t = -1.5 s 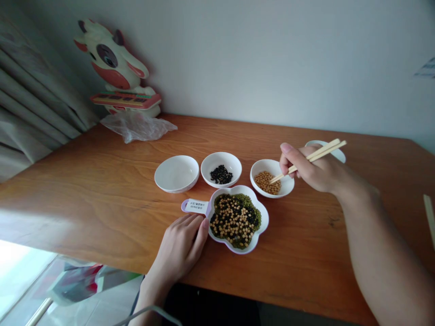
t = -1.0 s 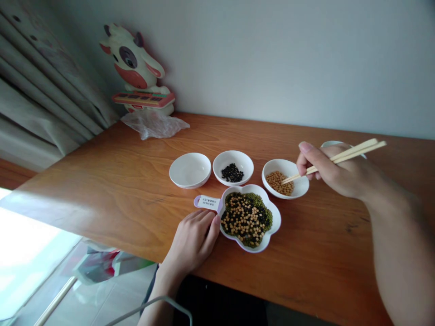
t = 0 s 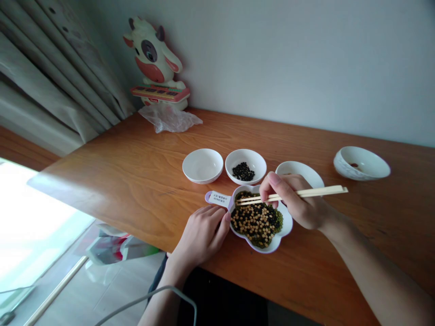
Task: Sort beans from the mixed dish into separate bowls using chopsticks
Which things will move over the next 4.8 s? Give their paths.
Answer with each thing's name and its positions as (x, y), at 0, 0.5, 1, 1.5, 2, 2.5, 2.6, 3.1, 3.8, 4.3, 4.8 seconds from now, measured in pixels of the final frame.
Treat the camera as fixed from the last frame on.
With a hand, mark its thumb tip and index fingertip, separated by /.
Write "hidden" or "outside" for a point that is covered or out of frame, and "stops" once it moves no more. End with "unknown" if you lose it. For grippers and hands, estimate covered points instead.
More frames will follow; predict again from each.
pair of wooden chopsticks: (292, 196) (292, 193) (294, 194) (292, 193) (289, 189) (291, 190) (294, 189) (363, 170) (354, 179) (301, 210) (289, 203)
right hand: (269, 179)/(267, 205) (272, 175)/(267, 202) (278, 173)/(270, 203) (278, 169)/(267, 203) (285, 163)/(268, 199) (284, 164)/(270, 200) (287, 163)/(272, 199) (397, 125)/(352, 167) (390, 134)/(346, 182) (274, 184)/(270, 224) (273, 178)/(264, 217)

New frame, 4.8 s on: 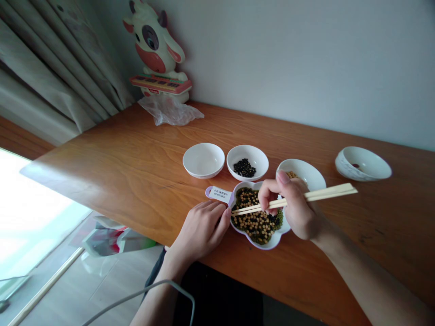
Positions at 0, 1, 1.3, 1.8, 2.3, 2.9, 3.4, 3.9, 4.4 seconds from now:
pair of wooden chopsticks: (294, 200) (289, 197) (290, 198) (297, 197) (292, 203) (319, 192) (380, 165) (388, 166) (339, 193)
right hand: (279, 174)/(267, 214) (280, 170)/(266, 210) (279, 170)/(266, 211) (282, 170)/(270, 211) (276, 176)/(265, 216) (307, 158)/(286, 206) (406, 119)/(356, 163) (405, 123)/(355, 169) (305, 166)/(294, 207)

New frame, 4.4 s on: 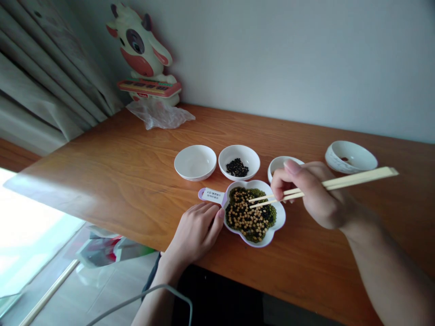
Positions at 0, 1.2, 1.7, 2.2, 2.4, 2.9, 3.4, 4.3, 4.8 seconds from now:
pair of wooden chopsticks: (321, 187) (309, 184) (295, 187) (297, 186) (314, 182) (304, 186) (295, 187) (331, 179) (355, 160)
right hand: (287, 163)/(282, 203) (287, 159)/(279, 201) (274, 165)/(271, 202) (277, 164)/(272, 203) (294, 154)/(282, 198) (281, 161)/(275, 201) (274, 166)/(269, 202) (307, 148)/(291, 194) (370, 118)/(333, 159)

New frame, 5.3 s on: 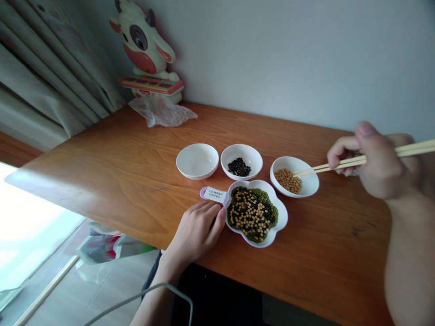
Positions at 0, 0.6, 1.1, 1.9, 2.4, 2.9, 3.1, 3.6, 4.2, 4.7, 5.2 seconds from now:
pair of wooden chopsticks: (365, 159) (318, 181) (306, 189) (293, 209) (298, 203) (299, 206) (319, 199) (338, 257) (352, 240) (362, 201) (354, 216)
left hand: (225, 212)/(218, 225) (225, 212)/(219, 226) (225, 212)/(219, 225) (225, 212)/(222, 225) (225, 212)/(220, 225) (226, 212)/(220, 225) (226, 212)/(219, 226) (226, 213)/(219, 226) (225, 212)/(219, 226) (227, 212)/(218, 223) (226, 203)/(219, 214)
right hand: (358, 127)/(334, 164) (283, 167)/(280, 191) (276, 174)/(274, 202) (255, 200)/(266, 223) (259, 193)/(270, 217) (260, 199)/(275, 226) (273, 184)/(282, 214) (355, 234)/(313, 250) (334, 202)/(303, 227) (337, 160)/(308, 195) (356, 182)/(313, 203)

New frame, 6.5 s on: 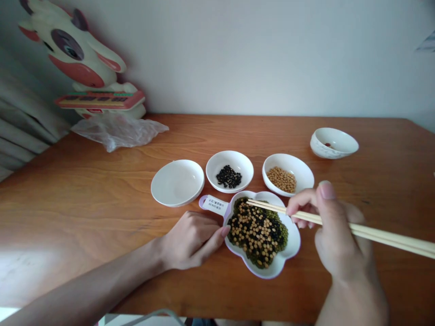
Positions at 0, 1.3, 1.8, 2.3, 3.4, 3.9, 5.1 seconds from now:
pair of wooden chopsticks: (336, 225) hidden (331, 212) (331, 214) (334, 221) (348, 234) (355, 241)
left hand: (223, 234)/(211, 252) (224, 229)/(209, 243) (225, 231)/(211, 247) (224, 229)/(209, 243) (223, 225)/(215, 239) (225, 226)/(214, 239) (229, 219)/(213, 235)

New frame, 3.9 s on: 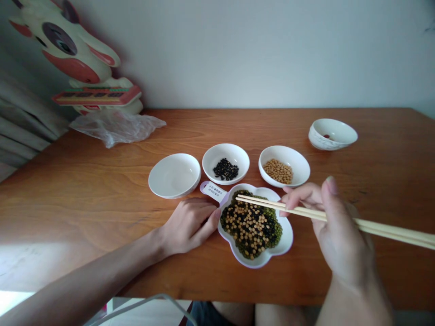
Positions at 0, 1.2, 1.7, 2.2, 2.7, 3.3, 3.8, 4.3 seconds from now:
pair of wooden chopsticks: (334, 218) (341, 224) (324, 221) (316, 221) (317, 220) (331, 219) (358, 215) (343, 213)
right hand: (331, 183)/(288, 211) (340, 194)/(301, 222) (326, 190)/(286, 222) (327, 190)/(280, 224) (324, 189)/(277, 223) (397, 192)/(303, 219) outside/(346, 204) (380, 179)/(316, 204)

